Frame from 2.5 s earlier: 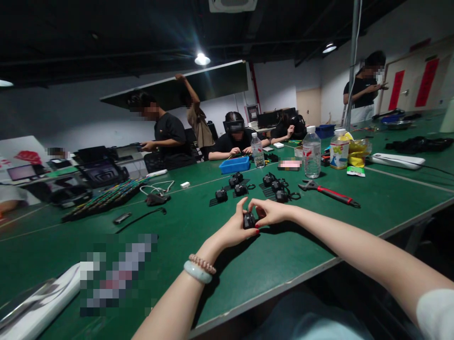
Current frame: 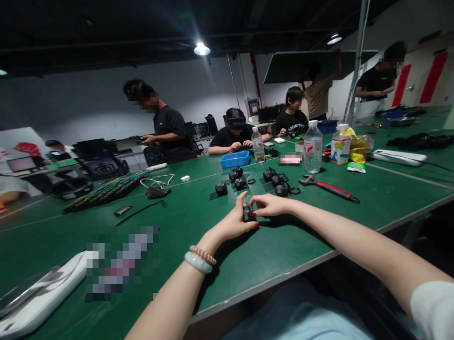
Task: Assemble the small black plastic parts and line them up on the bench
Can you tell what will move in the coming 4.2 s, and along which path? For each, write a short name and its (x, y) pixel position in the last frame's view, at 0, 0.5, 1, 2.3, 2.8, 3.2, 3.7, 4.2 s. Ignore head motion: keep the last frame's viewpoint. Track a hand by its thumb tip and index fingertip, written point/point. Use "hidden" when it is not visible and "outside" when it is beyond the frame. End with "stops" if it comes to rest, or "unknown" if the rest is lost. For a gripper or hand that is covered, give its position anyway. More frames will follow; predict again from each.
small black plastic part: (248, 214) (248, 215) (248, 216) (249, 216) (255, 220) (258, 215) (248, 211) (248, 206)
left hand: (256, 225)/(247, 193) (256, 226)/(248, 194) (256, 226)/(247, 194) (257, 227)/(250, 196) (264, 233)/(258, 202) (267, 228)/(259, 199) (257, 219)/(246, 195) (256, 214)/(246, 195)
right hand: (255, 217)/(251, 210) (255, 218)/(250, 211) (255, 218)/(251, 210) (254, 211)/(250, 207) (253, 193)/(243, 207) (251, 192)/(240, 204) (253, 194)/(250, 197) (257, 204)/(249, 196)

